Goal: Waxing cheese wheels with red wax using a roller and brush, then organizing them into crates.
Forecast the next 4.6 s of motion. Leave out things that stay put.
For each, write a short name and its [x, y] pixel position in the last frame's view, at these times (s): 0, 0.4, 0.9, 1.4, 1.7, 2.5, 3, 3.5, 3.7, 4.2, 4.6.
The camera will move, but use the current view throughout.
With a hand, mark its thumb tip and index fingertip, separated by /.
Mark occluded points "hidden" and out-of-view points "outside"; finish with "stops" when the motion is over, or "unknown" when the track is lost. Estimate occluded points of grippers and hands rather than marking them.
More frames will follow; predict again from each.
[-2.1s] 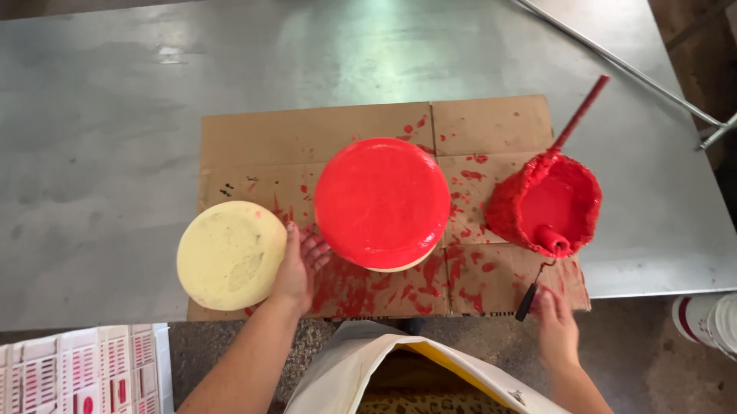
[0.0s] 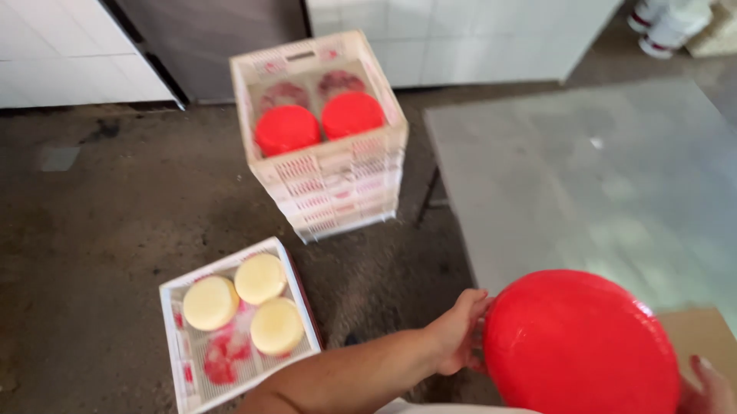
red waxed cheese wheel: [579, 345] [407, 195] [322, 88] [292, 81] [290, 91] stops
left hand: [485, 291]/[511, 302] [336, 161]/[354, 172] [267, 71]/[285, 81] [250, 61]/[262, 73] [248, 75]/[262, 88] [241, 61]/[246, 88] [240, 186]/[246, 204] [279, 292]/[278, 304] [255, 337]/[257, 346] [215, 363]/[216, 373] [263, 334]/[261, 351]

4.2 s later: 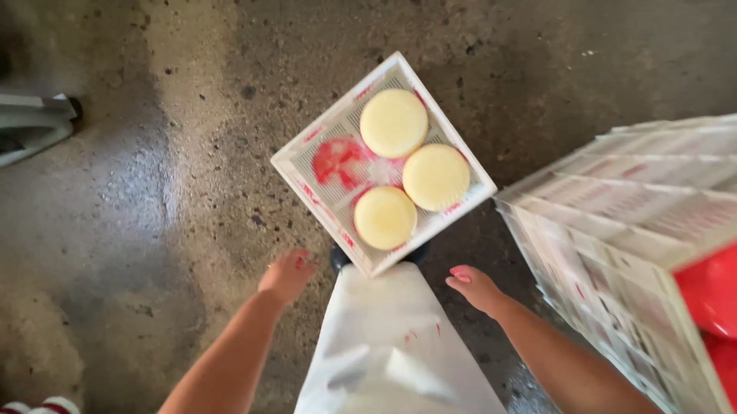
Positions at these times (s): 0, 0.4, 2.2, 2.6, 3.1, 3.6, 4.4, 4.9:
pale yellow cheese wheel: [385, 217] [383, 209] outside outside outside outside outside outside
left hand: [313, 263]/[305, 252] [366, 219]/[349, 210] outside outside outside outside outside outside
right hand: [444, 275]/[450, 268] [400, 188]/[412, 197] outside outside outside outside outside outside

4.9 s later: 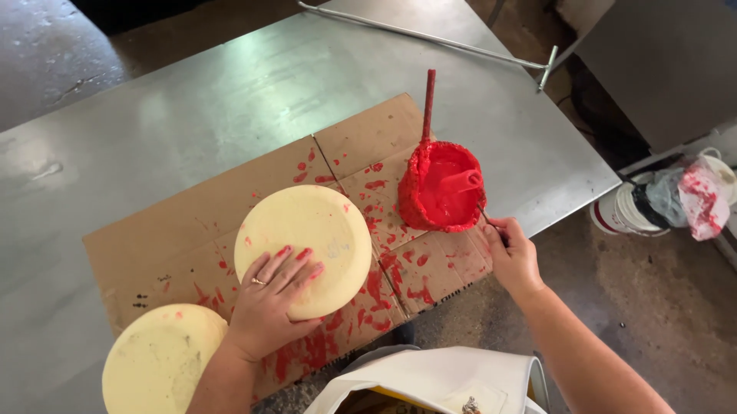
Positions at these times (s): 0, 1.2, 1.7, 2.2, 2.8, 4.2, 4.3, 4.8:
small red wax roller with black handle: [465, 184] [450, 181] [426, 172] [460, 159] [455, 171] [362, 210] [337, 202] [356, 225]
left hand: [322, 313]/[319, 267] [352, 306]/[330, 258] [349, 307]/[328, 258] [351, 306]/[329, 259] [351, 307]/[328, 259] [355, 327]/[308, 286] [355, 339]/[309, 299] [290, 386]/[263, 350]
right hand: [488, 229]/[486, 228] [487, 223]/[491, 218] [467, 203]/[472, 200] [501, 199]/[495, 197] [501, 212]/[486, 213] [420, 240]/[409, 231] [393, 230]/[381, 224] [412, 240]/[398, 241]

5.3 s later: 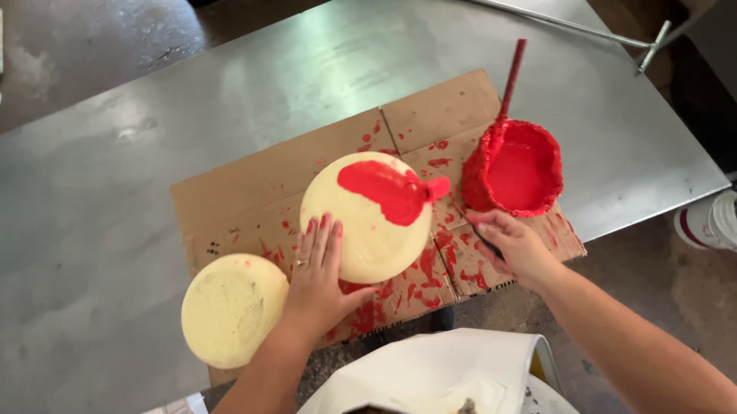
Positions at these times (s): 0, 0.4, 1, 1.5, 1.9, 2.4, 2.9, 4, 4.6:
small red wax roller with black handle: [434, 190] [388, 162] [385, 163] [390, 169] [409, 172] [422, 208] [419, 200] [432, 213] [433, 225]
left hand: [376, 290]/[337, 225] [363, 288]/[322, 223] [363, 292]/[322, 225] [368, 293]/[324, 223] [373, 290]/[328, 222] [371, 293]/[327, 225] [368, 295]/[323, 225] [382, 286]/[338, 220] [394, 272]/[341, 222]
right hand: [480, 224]/[471, 226] [438, 194]/[425, 197] [438, 196]/[427, 197] [441, 208]/[436, 198] [457, 203]/[458, 201] [480, 228]/[467, 218] [459, 237]/[456, 232] [462, 260]/[458, 251] [475, 267]/[472, 254]

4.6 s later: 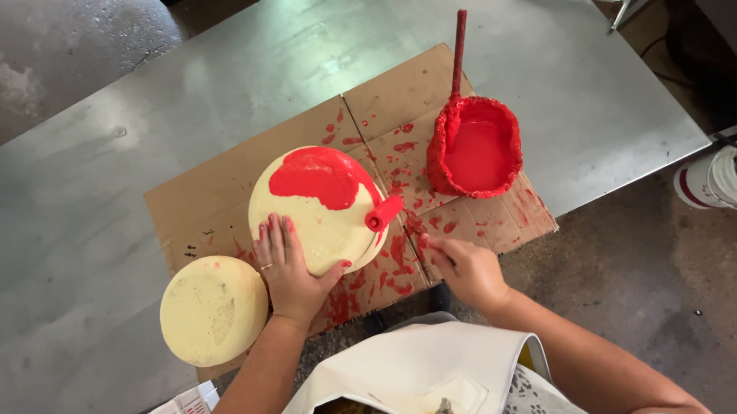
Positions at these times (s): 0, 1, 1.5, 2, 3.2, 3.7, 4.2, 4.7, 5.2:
small red wax roller with black handle: [386, 213] [381, 214] [383, 224] [379, 230] [357, 167] [372, 181] [368, 192] [365, 191] [349, 192]
left hand: [348, 264]/[288, 219] [342, 271]/[289, 213] [336, 279]/[291, 214] [324, 286]/[279, 223] [357, 264]/[297, 221] [336, 273]/[298, 220] [324, 282]/[297, 227] stops
right hand: [430, 253]/[426, 239] [426, 239]/[421, 251] [420, 251]/[410, 261] [412, 259]/[407, 275] [396, 206]/[395, 214] [406, 221]/[404, 234] [399, 232]/[393, 243] [394, 234]/[388, 243] [387, 235]/[386, 243]

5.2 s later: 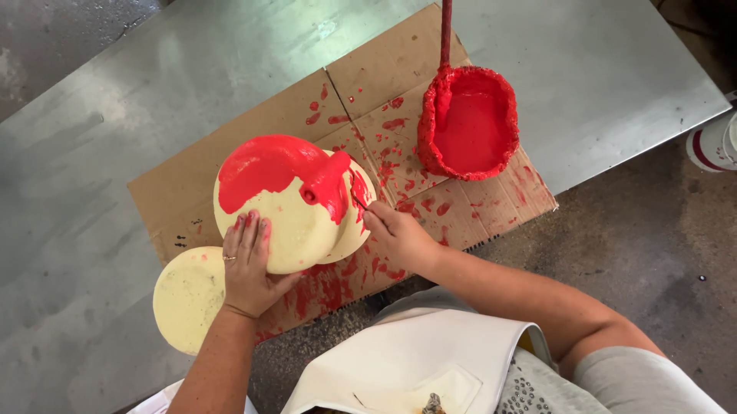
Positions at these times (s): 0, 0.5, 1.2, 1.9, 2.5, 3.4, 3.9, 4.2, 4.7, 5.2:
small red wax roller with black handle: [326, 177] [366, 190] [336, 174] [336, 155] [332, 142] [346, 169] [357, 187] [357, 195] [346, 167] [353, 178]
left hand: [308, 270]/[267, 221] [310, 269]/[271, 219] [308, 270]/[266, 224] [307, 269]/[264, 222] [342, 242]/[288, 206] [310, 268]/[278, 224] [308, 267]/[276, 225] [316, 265]/[286, 222] [339, 243]/[295, 211] [335, 250]/[291, 222]
right hand: [368, 222]/[368, 229] [403, 227]/[400, 243] [376, 213]/[372, 227] [372, 205]/[368, 218] [375, 181]/[381, 187] [382, 207]/[383, 224] [382, 229]/[378, 239] [388, 230]/[385, 226] [378, 206]/[389, 210] [376, 218]/[375, 229]

